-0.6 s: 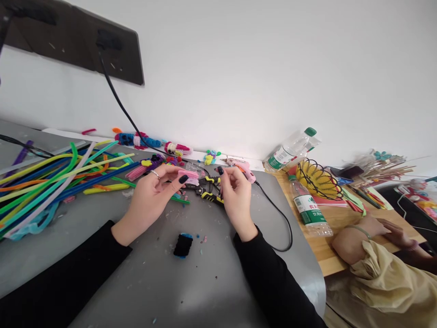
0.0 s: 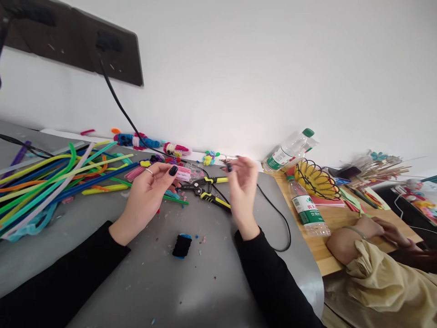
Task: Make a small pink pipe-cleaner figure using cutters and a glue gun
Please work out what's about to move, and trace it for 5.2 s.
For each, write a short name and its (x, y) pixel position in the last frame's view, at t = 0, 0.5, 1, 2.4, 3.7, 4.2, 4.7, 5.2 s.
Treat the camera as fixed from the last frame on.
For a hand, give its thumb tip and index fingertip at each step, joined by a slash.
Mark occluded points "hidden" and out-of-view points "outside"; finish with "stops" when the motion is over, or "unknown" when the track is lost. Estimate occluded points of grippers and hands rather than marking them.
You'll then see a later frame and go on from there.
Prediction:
pink folded pipe-cleaner piece: (182, 174) (185, 176) (182, 173) (187, 188) (185, 183) (187, 186) stops
left hand: (181, 168)/(178, 173) (184, 171)/(179, 172) (178, 168)/(176, 170) (189, 180)/(185, 183) (186, 174)/(182, 180) stops
right hand: (228, 168)/(235, 161) (221, 169)/(220, 181) (313, 165)/(301, 174) (198, 187)/(195, 191) stops

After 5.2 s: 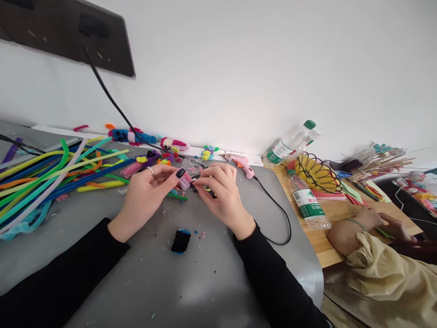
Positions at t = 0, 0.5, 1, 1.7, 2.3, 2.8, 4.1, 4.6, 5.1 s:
pink folded pipe-cleaner piece: (184, 181) (185, 183) (184, 180) (185, 184) (182, 178) (192, 188) (190, 195) stops
yellow and black cutters: hidden hidden hidden hidden hidden (203, 184) (203, 184) (207, 184) (208, 175)
left hand: (184, 171)/(180, 176) (188, 174)/(183, 178) (185, 171)/(180, 176) (188, 175)/(183, 178) (181, 170)/(177, 175) (191, 182)/(191, 182) (170, 167)/(173, 169) (171, 169)/(174, 171) (194, 198)/(199, 193)
right hand: (197, 181)/(193, 185) (195, 183)/(191, 186) (196, 182)/(192, 187) (195, 183)/(192, 186) (196, 184)/(192, 187) (205, 177)/(196, 179) (204, 178)/(192, 178) (215, 198)/(221, 194) (219, 182)/(224, 184)

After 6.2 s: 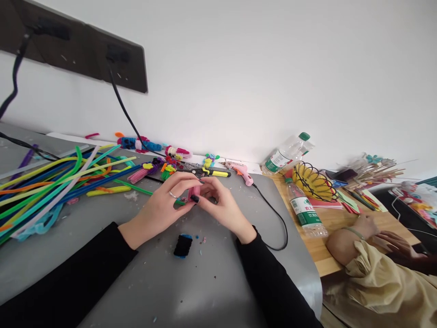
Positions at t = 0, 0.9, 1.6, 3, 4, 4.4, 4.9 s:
pink folded pipe-cleaner piece: (194, 193) (172, 172) (189, 187) (189, 186) (192, 189) (195, 192) (197, 195)
black and blue pipe-cleaner piece: (183, 245) (182, 248) (209, 183) (204, 183) stops
left hand: (192, 194)/(201, 187) (183, 174)/(175, 173) (197, 188)/(192, 182) (191, 179)/(186, 180) (195, 185)/(188, 186) (200, 192)/(196, 187) (203, 195)/(199, 193)
right hand: (195, 196)/(197, 183) (179, 241)/(184, 224) (209, 186)/(212, 177) (207, 185)/(210, 178) (209, 185)/(209, 178) (207, 185)/(208, 178) (207, 184)/(205, 178)

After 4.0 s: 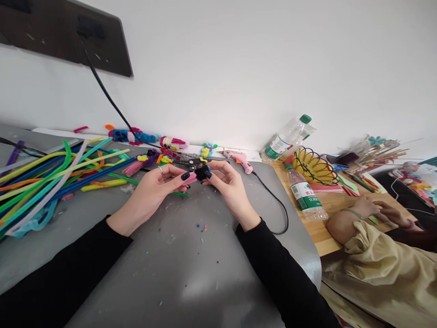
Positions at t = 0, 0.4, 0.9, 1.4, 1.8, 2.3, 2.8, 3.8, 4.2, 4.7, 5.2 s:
pink folded pipe-cleaner piece: (189, 179) (192, 181) (194, 184) (194, 186) (177, 170) (129, 151) (60, 136) (72, 136) (84, 136) (153, 154) hidden
black and blue pipe-cleaner piece: (203, 173) (202, 174) (202, 175) (201, 175) (202, 181) (185, 210) stops
pale yellow pipe cleaner: (68, 168) (68, 168) (68, 168) (68, 168) (68, 168) (68, 168) hidden hidden (107, 156) (192, 160) (216, 182)
left hand: (192, 174)/(186, 176) (197, 181)/(195, 176) (201, 184)/(197, 183) (201, 184)/(197, 185) (182, 163)/(178, 166) (126, 143)/(130, 151) (54, 134)/(64, 135) (62, 137)/(46, 126) (85, 135)/(75, 128) (151, 152)/(148, 145) unknown
right hand: (206, 173)/(207, 167) (205, 173)/(205, 167) (204, 172)/(202, 167) (202, 175)/(201, 167) (202, 178)/(206, 175) (183, 197)/(182, 196) (147, 185)/(141, 185) (125, 154)/(112, 153) (181, 125)/(170, 134) (236, 166)/(229, 162) (177, 177)/(172, 182)

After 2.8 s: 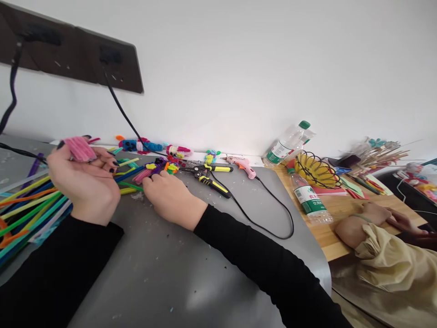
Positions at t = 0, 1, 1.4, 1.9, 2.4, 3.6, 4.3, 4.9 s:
pink folded pipe-cleaner piece: (81, 149) (90, 147) (100, 148) (161, 162) hidden (186, 177) (181, 178) (182, 180)
pale yellow pipe cleaner: hidden hidden (123, 166) (201, 168) (223, 186) (240, 188) (240, 186) (244, 183)
left hand: (75, 147)/(84, 147) (82, 149)/(68, 140) (101, 147)/(92, 141) (160, 161)/(157, 153) unknown
right hand: (156, 191)/(150, 191) (134, 163)/(122, 162) (188, 135)/(177, 143) (240, 171)/(233, 168) (184, 183)/(180, 188) (187, 181)/(189, 191) (192, 182)/(192, 181) (193, 178)/(190, 175)

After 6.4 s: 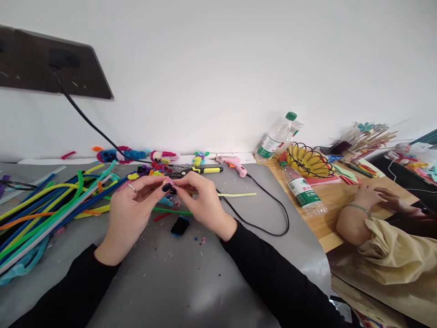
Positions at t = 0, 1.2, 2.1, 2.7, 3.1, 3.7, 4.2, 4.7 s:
left hand: (172, 182)/(168, 180) (172, 184)/(165, 179) (170, 183)/(164, 176) (176, 188)/(169, 179) (176, 187)/(171, 179) (169, 183)/(167, 176) (174, 186)/(175, 182) (172, 180)/(175, 188)
right hand: (173, 186)/(170, 189) (175, 184)/(171, 185) (178, 185)/(167, 181) (177, 186)/(169, 184) (178, 185)/(175, 186) (179, 185)/(173, 184) (179, 184)/(181, 185) (178, 184)/(181, 188)

